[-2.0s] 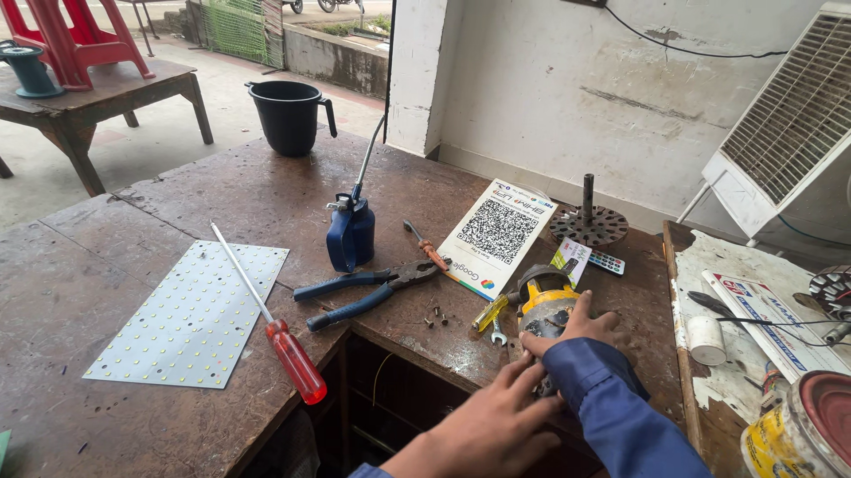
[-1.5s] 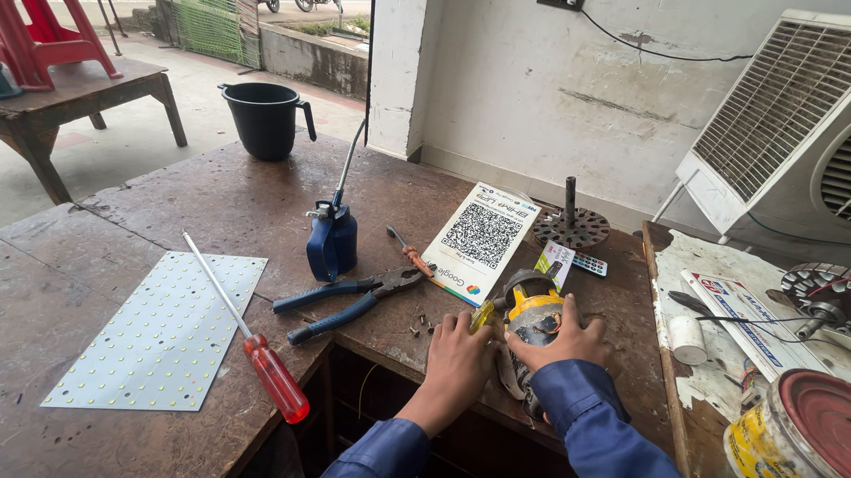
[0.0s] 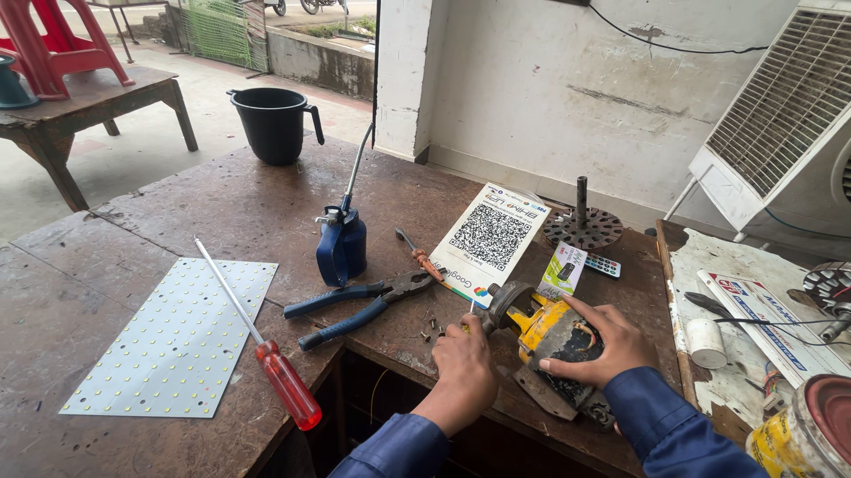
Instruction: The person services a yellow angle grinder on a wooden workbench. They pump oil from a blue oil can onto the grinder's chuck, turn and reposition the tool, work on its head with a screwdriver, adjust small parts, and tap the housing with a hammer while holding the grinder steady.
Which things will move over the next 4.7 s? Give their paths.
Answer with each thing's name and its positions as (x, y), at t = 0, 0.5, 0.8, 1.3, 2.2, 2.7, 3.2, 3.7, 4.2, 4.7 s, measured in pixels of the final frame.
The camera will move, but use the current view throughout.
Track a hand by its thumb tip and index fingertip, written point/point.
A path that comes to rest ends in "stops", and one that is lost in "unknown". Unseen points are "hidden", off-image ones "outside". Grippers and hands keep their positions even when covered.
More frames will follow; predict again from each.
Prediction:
yellow and black grinder motor: (551, 340) (554, 342) (558, 349) stops
left hand: (484, 379)/(458, 317) (474, 379)/(459, 316) (468, 370)/(460, 316) (506, 337)/(528, 279) (509, 370)/(529, 302) (507, 378)/(525, 311) (508, 371)/(532, 306) (509, 351)/(537, 299) stops
right hand: (545, 371)/(567, 299) (548, 387)/(605, 303) (550, 392)/(594, 310) (559, 396)/(586, 312) (563, 400)/(584, 312) (567, 409)/(584, 317) (564, 405)/(594, 321) (555, 399)/(596, 318) stops

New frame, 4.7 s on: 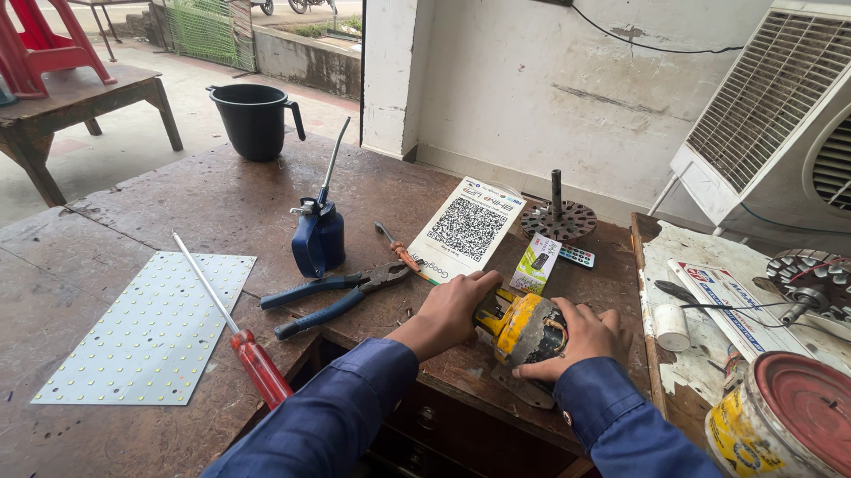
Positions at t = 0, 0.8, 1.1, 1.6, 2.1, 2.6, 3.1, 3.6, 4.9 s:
blue-handled pliers: (346, 291) (352, 290) (354, 290) (346, 295) (342, 302) (362, 299) (353, 306) (351, 297) (342, 292)
orange-handled tool: (399, 250) (399, 250) (399, 250) (393, 257) (377, 260) stops
left hand: (473, 335)/(496, 280) (348, 315)/(339, 263) (365, 311)/(349, 273) (353, 310)/(353, 277) (346, 315)/(341, 294) (354, 299)/(361, 275) (392, 326)/(358, 306) (391, 310)/(350, 286) (389, 293)/(347, 279)
right hand: (518, 379)/(557, 303) (513, 374)/(570, 310) (515, 376)/(570, 310) (529, 394)/(566, 304) (529, 394)/(565, 304) (528, 390)/(567, 305) (528, 392)/(565, 305) (545, 387)/(549, 291) (556, 384)/(542, 290)

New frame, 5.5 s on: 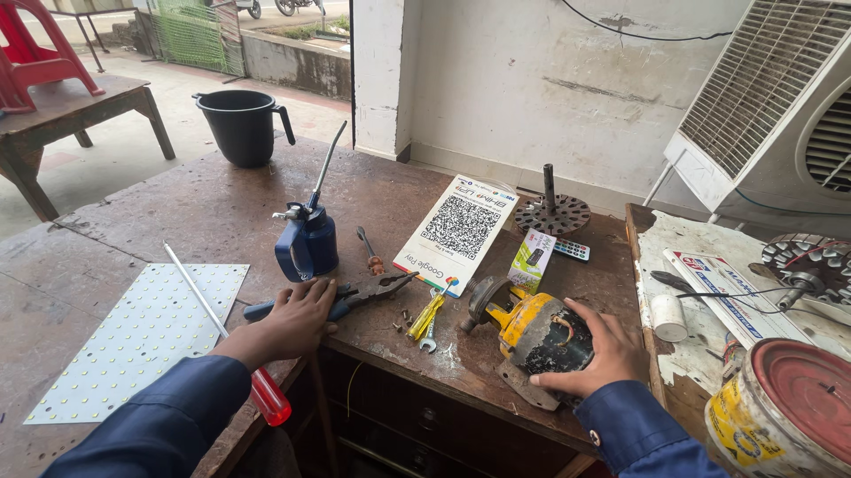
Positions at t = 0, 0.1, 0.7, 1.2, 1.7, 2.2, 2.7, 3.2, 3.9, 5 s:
blue-handled pliers: (340, 297) (340, 297) (335, 309) (379, 285) (504, 336) (536, 355) (433, 273) (456, 296) (438, 240) (479, 270)
left hand: (337, 325)/(334, 277) (334, 327)/(337, 279) (330, 334)/(330, 302) (371, 311)/(367, 291) (481, 375)/(489, 340) (505, 377)/(522, 334) (433, 299)/(428, 281) (465, 316)/(458, 302) (431, 244)/(444, 203) (461, 288)/(479, 235)
right hand: (536, 385)/(569, 304) (533, 384)/(571, 306) (531, 387)/(572, 311) (526, 384)/(574, 310) (546, 405)/(578, 322) (553, 408)/(612, 323) (556, 403)/(606, 329) (549, 404)/(600, 336) (545, 402)/(595, 335) (539, 400)/(597, 337)

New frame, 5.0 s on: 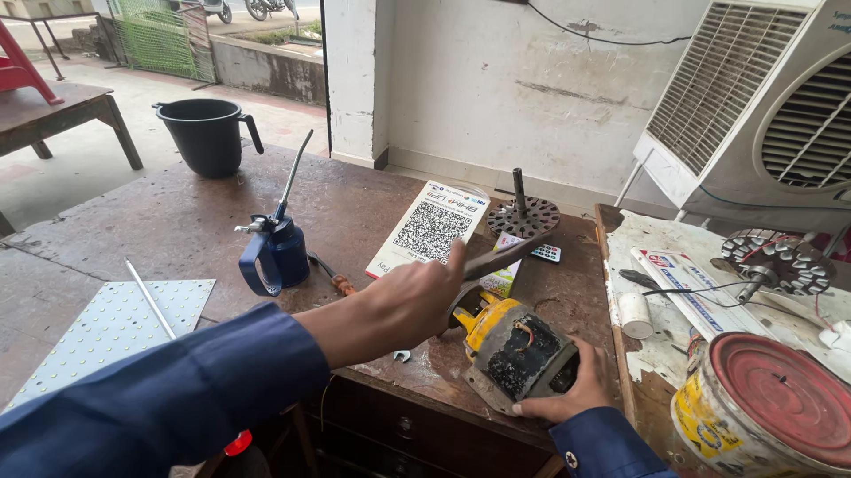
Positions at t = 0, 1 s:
blue-handled pliers: (452, 276) (350, 290)
left hand: (434, 296)/(451, 241) (342, 311)/(342, 275)

